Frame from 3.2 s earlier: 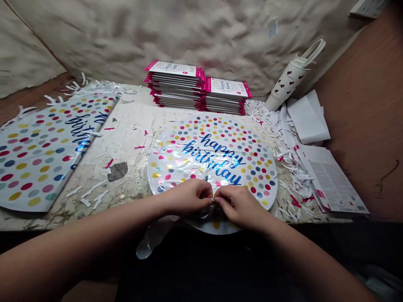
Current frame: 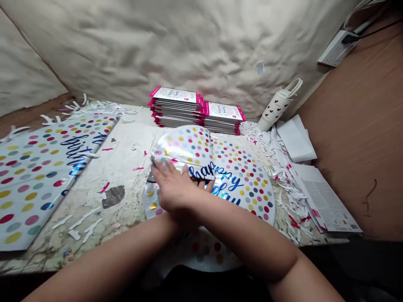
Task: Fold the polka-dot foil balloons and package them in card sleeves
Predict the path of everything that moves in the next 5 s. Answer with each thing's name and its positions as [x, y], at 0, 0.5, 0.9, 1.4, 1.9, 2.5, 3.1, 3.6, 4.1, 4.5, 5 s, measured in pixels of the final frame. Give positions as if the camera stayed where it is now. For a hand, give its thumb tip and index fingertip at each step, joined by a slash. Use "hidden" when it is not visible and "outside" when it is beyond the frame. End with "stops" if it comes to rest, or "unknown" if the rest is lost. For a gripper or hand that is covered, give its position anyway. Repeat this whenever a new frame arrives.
polka-dot foil birthday balloon: [186, 155] [184, 160] [219, 132] [209, 211] [211, 198] [204, 195] [225, 216] [226, 222] [228, 191] [219, 189] [230, 183]
right hand: [164, 190]/[153, 163] [167, 187]/[168, 178] [223, 137]/[220, 137] [235, 231]/[221, 228] [243, 198]/[247, 209] [234, 199]/[233, 187] [248, 224]/[260, 200] [245, 233]/[231, 230] [244, 183]/[242, 192] [218, 193]/[220, 176] [283, 190]/[297, 174]

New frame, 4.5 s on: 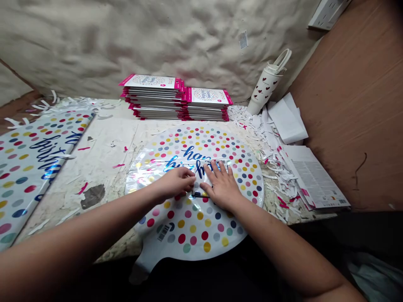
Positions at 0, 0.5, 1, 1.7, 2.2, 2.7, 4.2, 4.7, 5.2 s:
polka-dot foil birthday balloon: [203, 180] [213, 173] [196, 179] [196, 215] [227, 159] [209, 164] [192, 169] hidden hidden
pink and white card sleeve: [315, 178] [315, 178] [314, 164] [216, 185] [205, 192] [183, 228] [186, 234] [181, 234] [188, 155]
left hand: [198, 180]/[194, 182] [211, 173]/[205, 172] [187, 180]/[190, 179] [180, 200]/[191, 194] [237, 228]/[232, 197] [203, 196]/[194, 191] [196, 199]/[196, 203] [192, 194]/[191, 198] [177, 188]/[142, 145]
right hand: [201, 183]/[205, 166] [269, 174]/[284, 156] [323, 181]/[321, 180] [221, 191]/[209, 173] [233, 159]/[234, 157] [213, 161]/[215, 160] [189, 169]/[194, 167] [195, 179]/[186, 183] [209, 172]/[205, 160]

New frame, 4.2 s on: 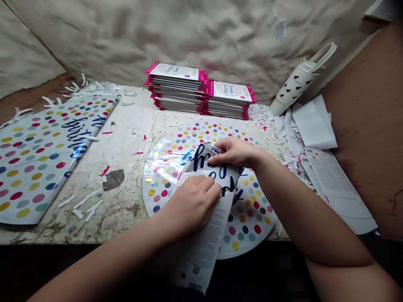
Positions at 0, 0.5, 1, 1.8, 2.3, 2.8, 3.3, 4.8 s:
pink and white card sleeve: [200, 231] [197, 233] [213, 152] [214, 210] [217, 215] [220, 221] [218, 180] [195, 179]
left hand: [214, 198]/[213, 202] [211, 193]/[209, 196] [203, 186]/[175, 138] [203, 197]/[199, 215] [208, 204]/[204, 227] [212, 206]/[210, 228] [211, 200]/[211, 192] [198, 197]/[203, 201]
right hand: [210, 166]/[214, 164] [215, 177]/[206, 180] [238, 174]/[234, 160] [215, 188]/[209, 189] [218, 193]/[210, 194] [217, 195]/[208, 194] [235, 204]/[228, 177] [210, 205]/[201, 192]

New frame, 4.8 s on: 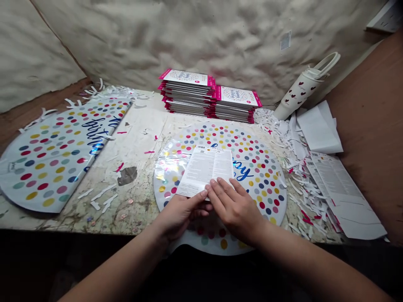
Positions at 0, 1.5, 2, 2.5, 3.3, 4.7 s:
polka-dot foil birthday balloon: [236, 172] [236, 172] [236, 172] [220, 174] [220, 174] [222, 178]
pink and white card sleeve: [207, 174] [277, 139] [188, 74] stops
left hand: [207, 193]/[211, 198] [236, 167]/[241, 159] [183, 81]/[187, 80] [217, 251]/[221, 247] [221, 225]/[215, 223] [216, 220]/[205, 216]
right hand: [218, 201]/[210, 188] [304, 140]/[304, 131] [284, 174]/[282, 165] [257, 237]/[239, 226] [232, 233]/[227, 223] [218, 219]/[218, 219]

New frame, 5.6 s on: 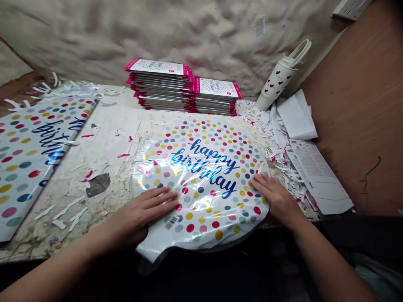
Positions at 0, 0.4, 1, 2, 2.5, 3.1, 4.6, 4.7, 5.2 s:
polka-dot foil birthday balloon: [201, 178] [202, 152] [204, 148] [173, 146] [173, 149] [200, 162] [196, 169] [196, 170] [196, 176]
left hand: [153, 218]/[176, 206] [157, 152]/[152, 156] [178, 184]/[176, 163] unknown
right hand: [266, 196]/[253, 183] [254, 155]/[256, 162] [201, 186]/[202, 162] [156, 187]/[135, 168] [160, 170]/[159, 166] [226, 182]/[213, 174] [208, 194]/[207, 172] [207, 200]/[212, 175] [217, 214]/[204, 208]

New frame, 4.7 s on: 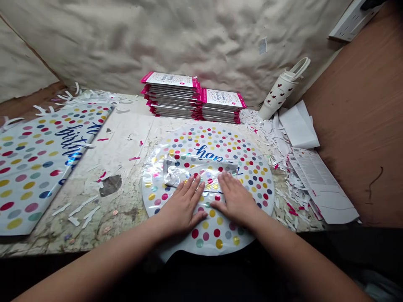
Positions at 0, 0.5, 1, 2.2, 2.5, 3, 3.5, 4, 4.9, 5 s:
polka-dot foil birthday balloon: [201, 174] [202, 180] [214, 209] [217, 180] [216, 181] [184, 220] [211, 216] [253, 178] [250, 182] [251, 185]
pink and white card sleeve: [324, 186] [324, 186] [324, 186] [324, 186] [332, 183] [318, 167] [211, 181] [205, 210] [203, 216] [204, 216]
left hand: [207, 213]/[205, 186] [198, 199]/[202, 180] [199, 221]/[212, 204] [212, 188]/[202, 185] [210, 180]/[206, 174] [162, 213]/[174, 203] [199, 202]/[203, 200] [224, 193]/[223, 193] [236, 196]/[232, 196] [237, 197]/[233, 197]
right hand: [212, 203]/[217, 180] [223, 216]/[211, 210] [230, 213]/[217, 211] [216, 183]/[219, 164] [305, 170]/[312, 164] [319, 168]/[316, 165] [232, 217]/[219, 198] [261, 179]/[259, 179] [258, 188]/[255, 184] [256, 189]/[253, 185]

